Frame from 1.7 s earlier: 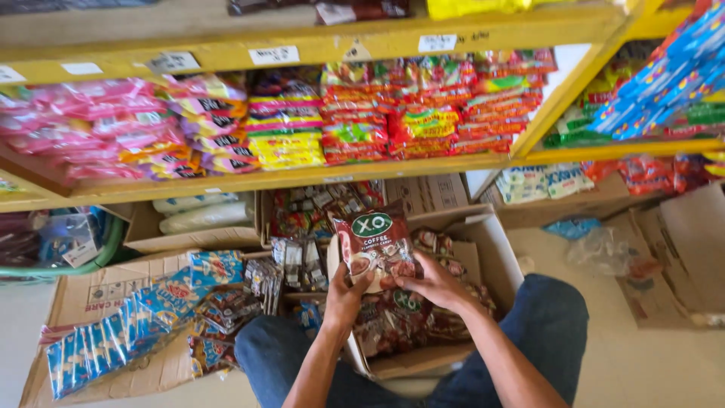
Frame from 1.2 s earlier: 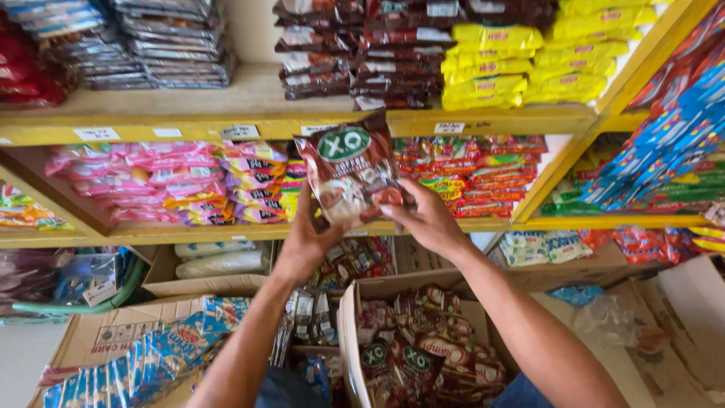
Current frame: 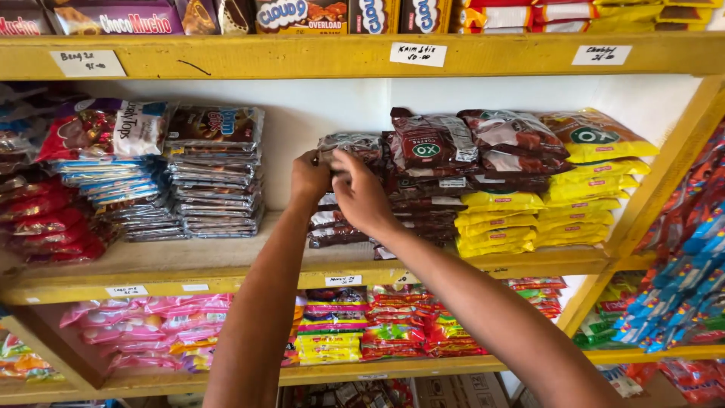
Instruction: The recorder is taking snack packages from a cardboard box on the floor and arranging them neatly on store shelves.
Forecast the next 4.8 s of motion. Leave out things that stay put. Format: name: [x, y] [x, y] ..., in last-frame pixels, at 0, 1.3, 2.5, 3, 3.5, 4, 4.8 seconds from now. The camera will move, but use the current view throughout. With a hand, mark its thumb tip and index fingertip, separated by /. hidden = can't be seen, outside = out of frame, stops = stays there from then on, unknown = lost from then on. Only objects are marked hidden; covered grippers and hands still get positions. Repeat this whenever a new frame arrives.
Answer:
brown XO coffee candy bag: [350, 148] [325, 159] hidden hidden hidden hidden hidden
left hand: [325, 163]/[330, 156] [338, 233]/[339, 226] outside outside outside outside outside
right hand: [337, 181]/[336, 151] [338, 159]/[334, 157] outside outside outside outside outside

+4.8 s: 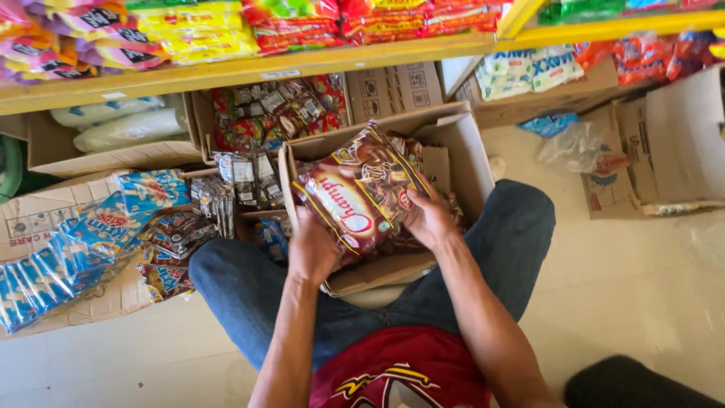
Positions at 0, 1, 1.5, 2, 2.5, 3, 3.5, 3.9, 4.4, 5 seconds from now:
brown Champi candy bag: [362, 193] [271, 91] outside hidden hidden outside outside outside outside outside
left hand: [304, 205]/[331, 189] [248, 159]/[211, 97] outside unknown
right hand: [412, 191]/[403, 168] [346, 117]/[336, 64] outside unknown

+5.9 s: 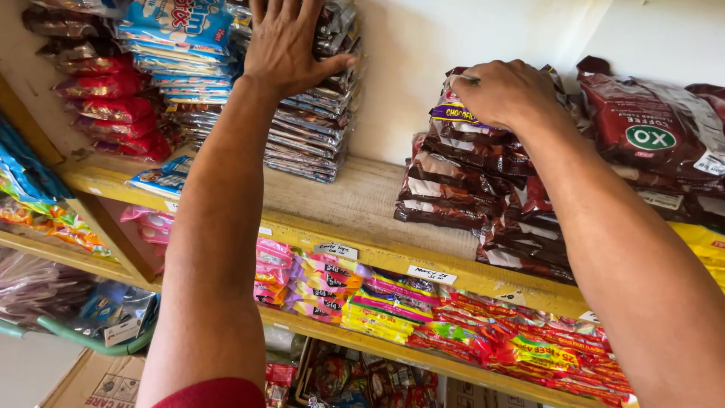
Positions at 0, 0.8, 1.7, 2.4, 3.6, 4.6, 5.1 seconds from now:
brown Champi candy bag: [487, 100] [486, 104] [474, 102] [479, 105] [469, 111] [484, 105] [484, 105]
blue Krim Stix pack: [162, 178] [162, 178] [201, 183] [197, 182] [125, 135] [161, 69] outside
stack of brown and silver Krim Stix packs: [304, 100] [309, 103] [277, 101] stops
left hand: [355, 60]/outside [348, 94]/[318, 7] [233, 204]/[201, 170] [178, 204]/[191, 191] [67, 136]/[79, 126] [125, 77]/[121, 70] outside
right hand: [457, 85]/[470, 80] [453, 88]/[467, 85] [444, 86]/[460, 78] [443, 87]/[461, 81] [435, 90]/[453, 85] [191, 167]/[184, 76] [250, 43]/outside

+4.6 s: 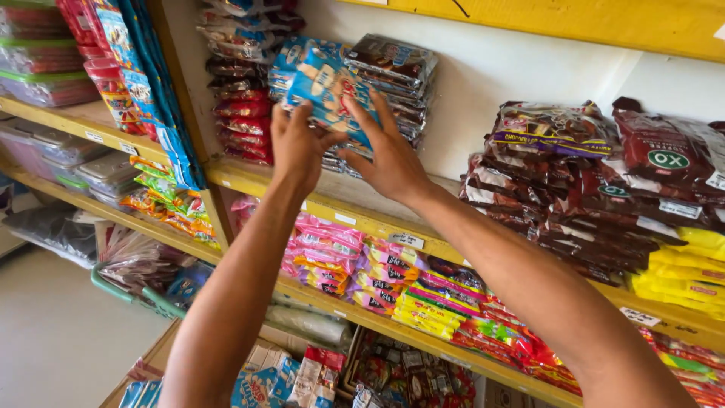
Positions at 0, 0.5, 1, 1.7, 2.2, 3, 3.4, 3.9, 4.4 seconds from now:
blue Krim Stix pack: [328, 96] [367, 47] [314, 41] [301, 47] [310, 52] [310, 52] [310, 52] [310, 52] hidden
stack of brown and silver Krim Stix packs: [391, 96] [391, 96] [391, 96] [391, 96] [375, 131] [381, 128] [385, 124] [388, 110] [388, 110]
left hand: [306, 100]/[301, 96] [344, 47]/[334, 37] [288, 64]/[279, 55] [323, 95]/[294, 66] [317, 107]/[293, 73] [320, 112]/[293, 78] [321, 123]/[293, 90] [367, 257]/[364, 239] outside
right hand: [338, 161]/[349, 101] [385, 82]/[386, 36] [328, 76]/[320, 32] [336, 65]/[322, 49] [353, 83]/[354, 59] [373, 107]/[370, 67] [402, 101]/[401, 67] [473, 255]/[466, 237] outside

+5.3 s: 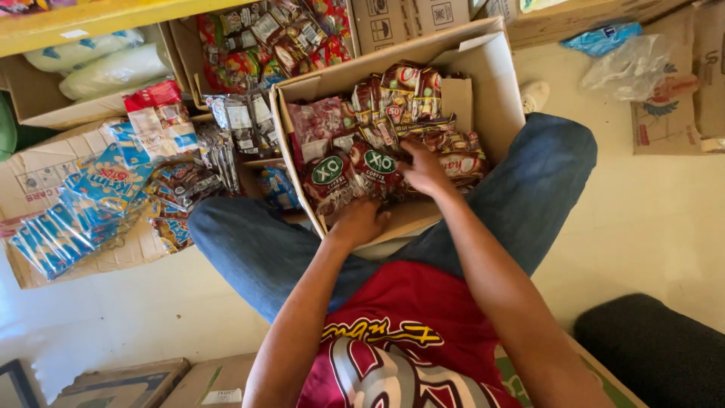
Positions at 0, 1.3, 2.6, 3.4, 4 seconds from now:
left hand: [388, 215]/[379, 207] [367, 197]/[364, 180] unknown

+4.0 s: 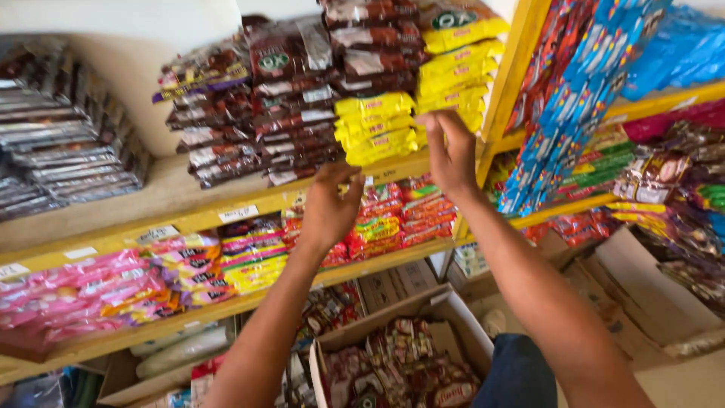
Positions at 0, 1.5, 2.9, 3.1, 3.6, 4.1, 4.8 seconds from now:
brown XO coffee candy bag: hidden outside [354, 388] [336, 342] [212, 78] [241, 20] [250, 24]
left hand: [361, 179]/[359, 169] outside outside/[336, 389] [335, 385]/[320, 348] [216, 137]/[210, 114] [234, 47]/[235, 48] [223, 51]/[226, 68]
right hand: [432, 119]/[421, 120] outside outside/[386, 371] [376, 365]/[374, 319] [281, 105]/[275, 58] [294, 47]/[293, 11] [241, 29]/[249, 9]

